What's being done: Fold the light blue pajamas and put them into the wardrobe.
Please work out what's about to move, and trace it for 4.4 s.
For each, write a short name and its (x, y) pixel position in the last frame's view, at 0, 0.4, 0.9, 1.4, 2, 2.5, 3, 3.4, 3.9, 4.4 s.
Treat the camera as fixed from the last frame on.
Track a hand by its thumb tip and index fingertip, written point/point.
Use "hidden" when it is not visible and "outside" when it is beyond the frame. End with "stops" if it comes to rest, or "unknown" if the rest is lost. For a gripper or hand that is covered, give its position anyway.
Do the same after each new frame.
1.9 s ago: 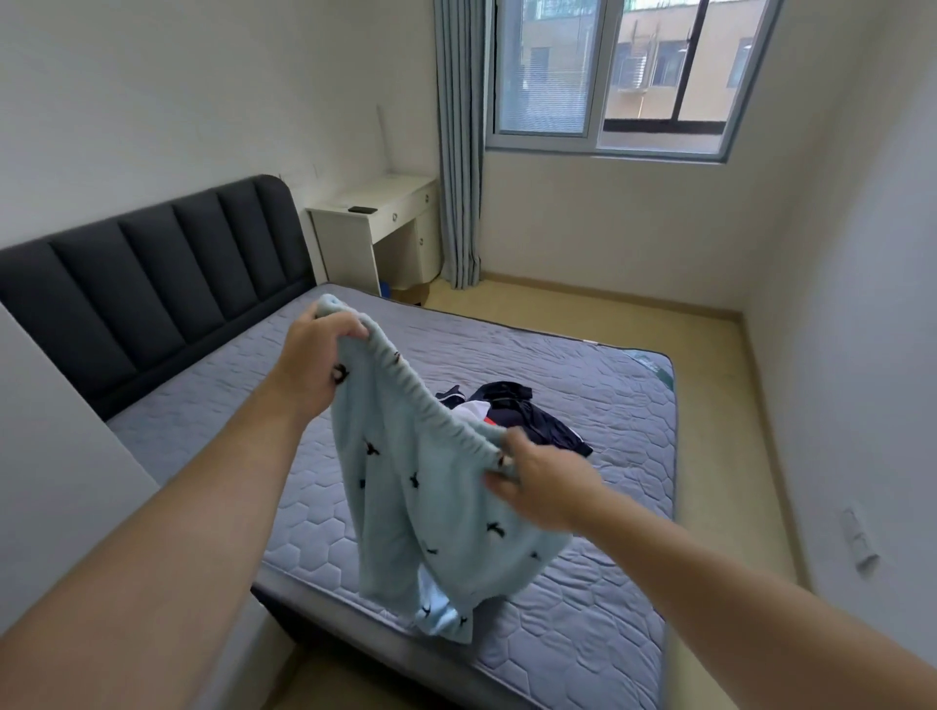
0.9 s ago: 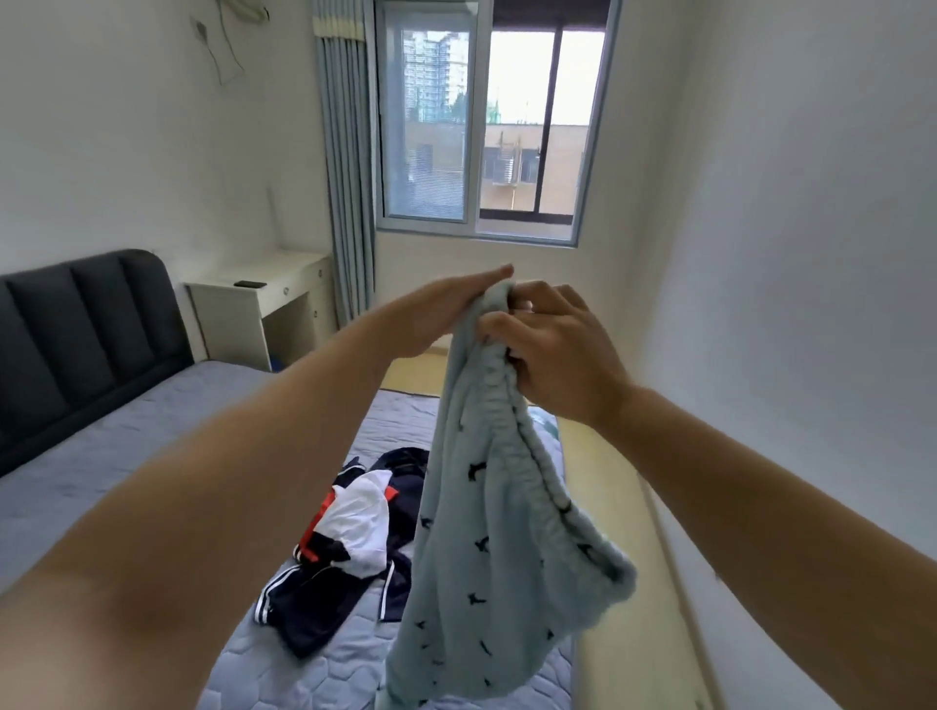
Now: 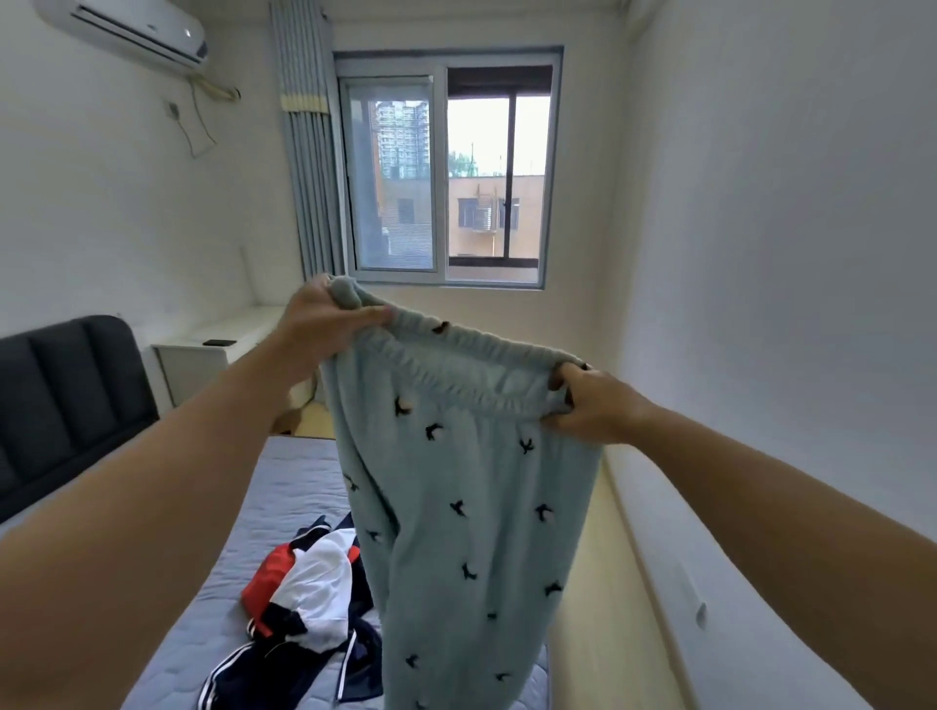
light blue pajama pants: (461, 512) (465, 497) (465, 513) (474, 512) (485, 525) (480, 517) (479, 519) (492, 517) (500, 521) (483, 517)
left hand: (393, 312)/(368, 319) (345, 326)/(328, 324) (318, 346)/(350, 348) (350, 329)/(357, 324) (391, 351)/(377, 337) (410, 330)/(404, 327) (440, 339)/(437, 328) (433, 376)/(447, 385) (453, 376)/(453, 383) (438, 372)/(447, 360)
right hand: (541, 420)/(553, 389) (572, 337)/(586, 331) (615, 349)/(598, 343) (581, 367)/(619, 368) (583, 412)/(509, 401) (561, 439)/(543, 444) (494, 442)/(503, 443) (493, 371)/(497, 364) (506, 360)/(526, 355) (537, 391)/(545, 367)

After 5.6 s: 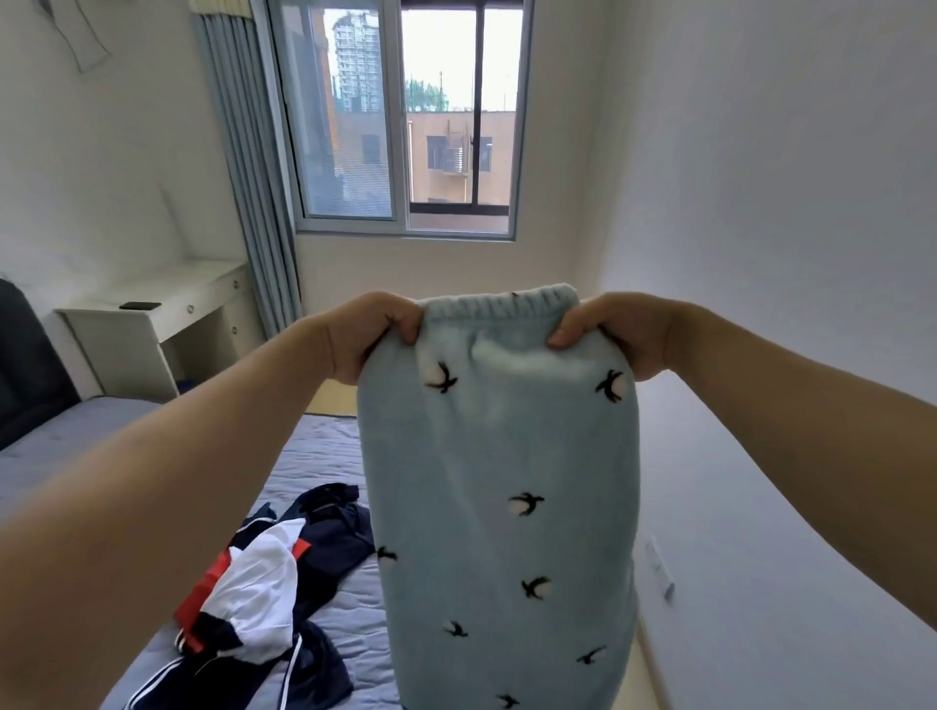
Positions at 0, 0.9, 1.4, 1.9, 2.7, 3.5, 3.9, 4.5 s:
light blue pajama pants: (502, 512) (497, 355) (490, 293) (466, 481) (444, 667) (443, 636) (445, 588) (451, 619)
left hand: (407, 349)/(451, 351) (446, 268)/(447, 260) (443, 276)/(446, 262) (416, 523)/(421, 508) outside (391, 692)/(402, 678) (424, 551)/(424, 548) (436, 556)/(435, 550)
right hand: (562, 356)/(529, 368) (501, 268)/(500, 261) (501, 275)/(507, 269) (484, 516)/(487, 497) outside (473, 705)/(467, 698) (469, 561)/(466, 559) (469, 561)/(471, 556)

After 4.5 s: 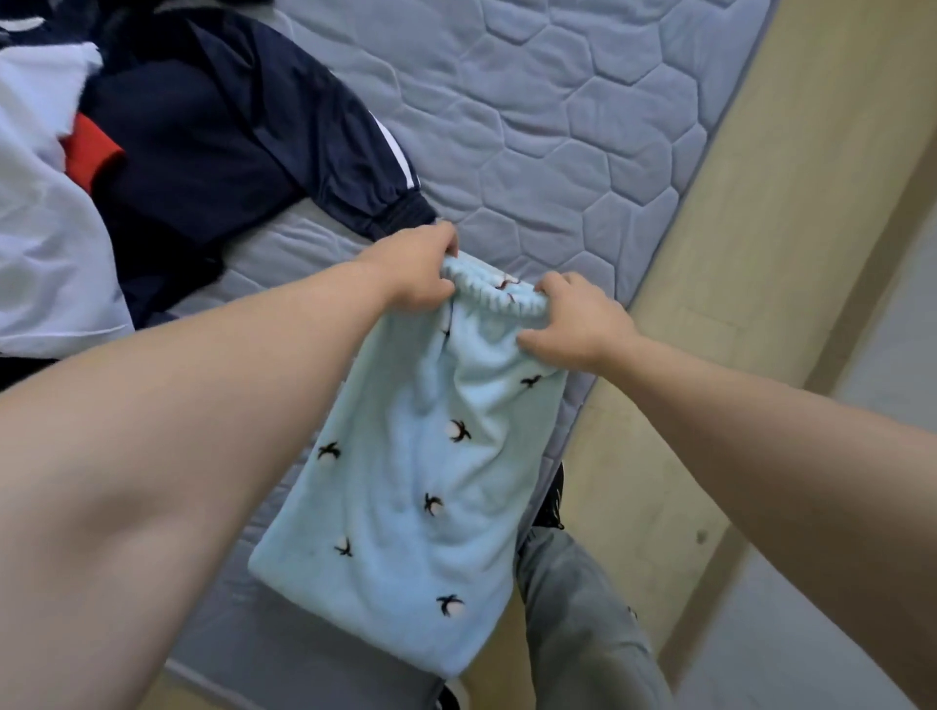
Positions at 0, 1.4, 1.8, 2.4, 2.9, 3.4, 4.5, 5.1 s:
light blue pajama pants: (425, 468) (424, 450) (393, 494) (348, 559) (341, 577) (358, 559) hidden hidden
left hand: (442, 285)/(447, 258) (489, 412)/(378, 350) (447, 426)/(374, 377) (197, 585)/(278, 555) (283, 581)/(315, 570) (345, 589)/(340, 563) unknown
right hand: (520, 334)/(536, 304) (430, 331)/(453, 302) (365, 433)/(397, 382) (329, 643)/(310, 571) (299, 521)/(292, 465) (321, 503)/(313, 448) unknown

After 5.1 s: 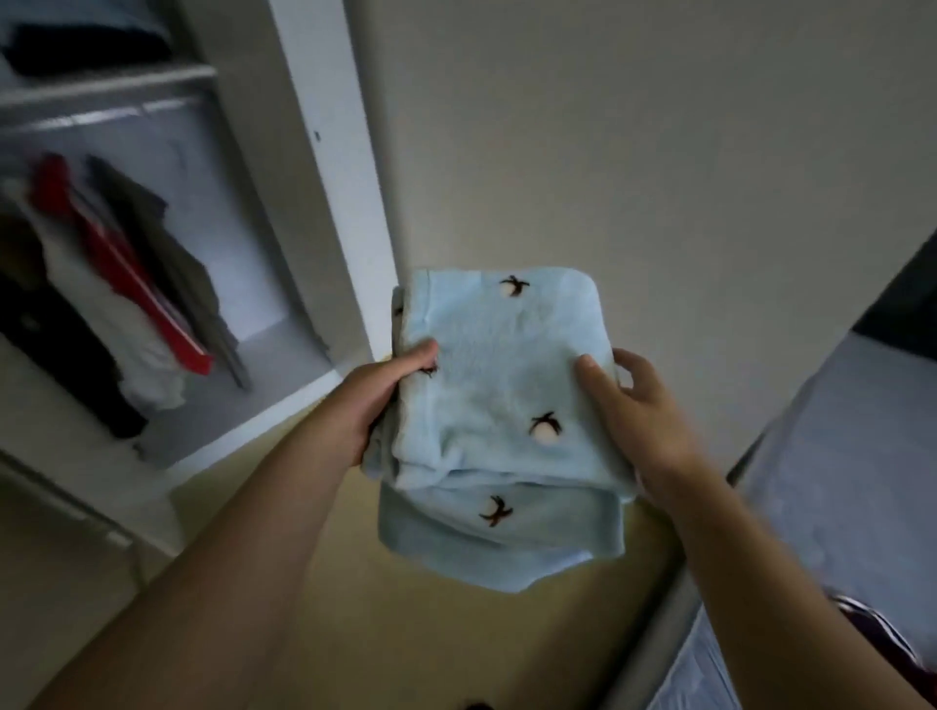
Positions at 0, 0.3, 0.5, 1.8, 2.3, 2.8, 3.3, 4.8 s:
light blue pajama pants: (502, 417) (253, 283) (136, 204) outside outside outside outside outside
left hand: (445, 347)/(449, 364) (197, 227)/(225, 251) (70, 151)/(106, 177) outside outside outside outside outside
right hand: (586, 355)/(602, 347) (333, 215)/(376, 216) (207, 146)/(258, 144) outside outside outside outside outside

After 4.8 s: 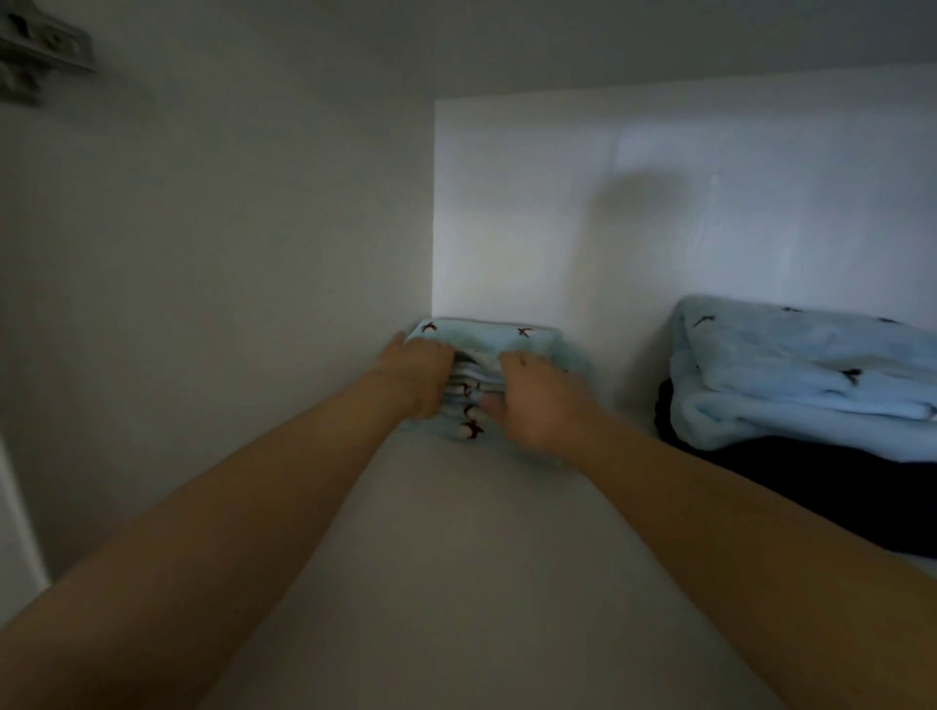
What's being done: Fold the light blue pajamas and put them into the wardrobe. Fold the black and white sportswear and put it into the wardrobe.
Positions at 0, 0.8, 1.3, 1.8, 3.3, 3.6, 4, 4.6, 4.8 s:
light blue pajama pants: (480, 384) (536, 446) hidden hidden hidden hidden hidden hidden hidden
left hand: (432, 395)/(446, 359) (813, 615)/(786, 560) unknown
right hand: (481, 391)/(501, 362) outside/(909, 561) unknown

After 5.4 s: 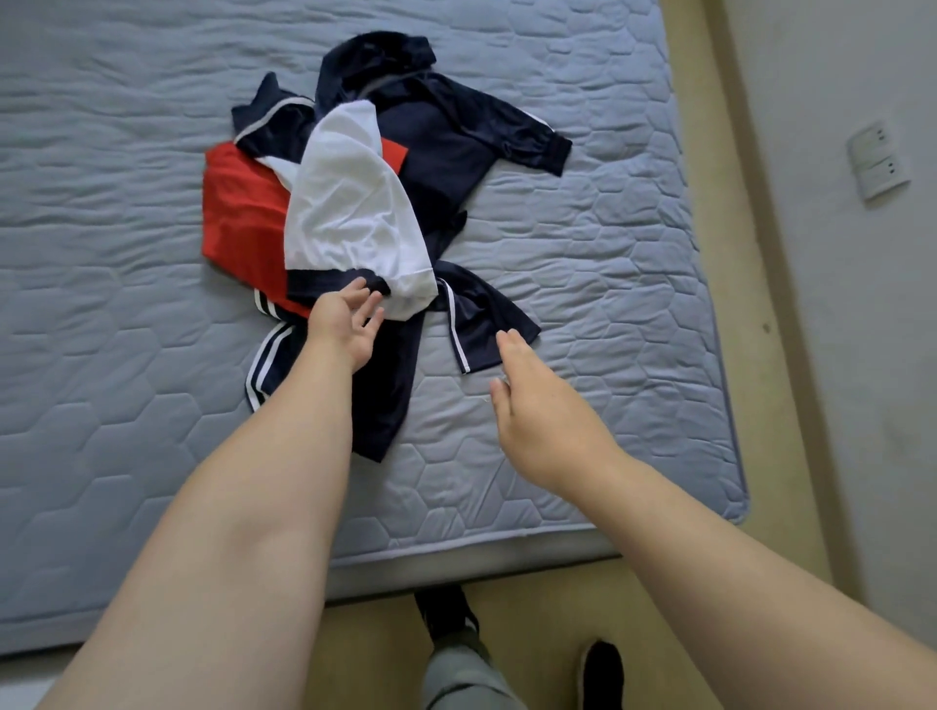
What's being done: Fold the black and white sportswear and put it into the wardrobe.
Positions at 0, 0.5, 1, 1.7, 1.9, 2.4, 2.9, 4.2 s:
black and white sports jacket: (373, 183) (420, 215) (715, 477) outside outside outside outside outside
left hand: (368, 305)/(371, 288) (469, 291)/(442, 214) unknown
right hand: (494, 379)/(501, 329) (674, 491)/(654, 428) unknown

